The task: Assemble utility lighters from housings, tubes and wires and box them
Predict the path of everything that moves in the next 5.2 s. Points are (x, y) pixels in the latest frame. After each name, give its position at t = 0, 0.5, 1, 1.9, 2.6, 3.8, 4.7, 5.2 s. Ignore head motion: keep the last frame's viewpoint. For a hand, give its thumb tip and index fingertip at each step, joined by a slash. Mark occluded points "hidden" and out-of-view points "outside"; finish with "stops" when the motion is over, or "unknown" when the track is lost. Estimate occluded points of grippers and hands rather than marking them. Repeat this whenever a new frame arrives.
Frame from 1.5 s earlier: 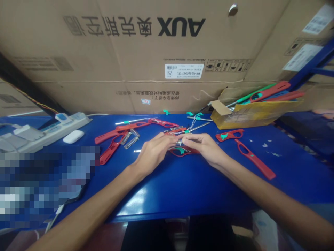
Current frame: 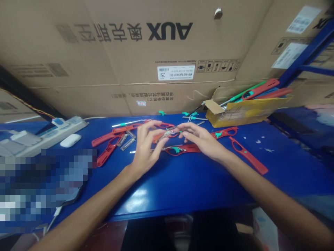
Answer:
clear lighter fuel tank: (171, 132) (176, 139) (187, 142) (184, 145) stops
left hand: (166, 138)/(167, 135) (173, 144)/(176, 141) (174, 145)/(176, 142) (170, 145)/(171, 148) (171, 145)/(174, 147) stops
right hand: (181, 135)/(176, 131) (173, 152)/(166, 147) (191, 148)/(189, 150) (181, 148)/(180, 148) (180, 142)/(178, 141) (180, 144)/(178, 142) (180, 146)/(176, 144) (179, 147)/(176, 144)

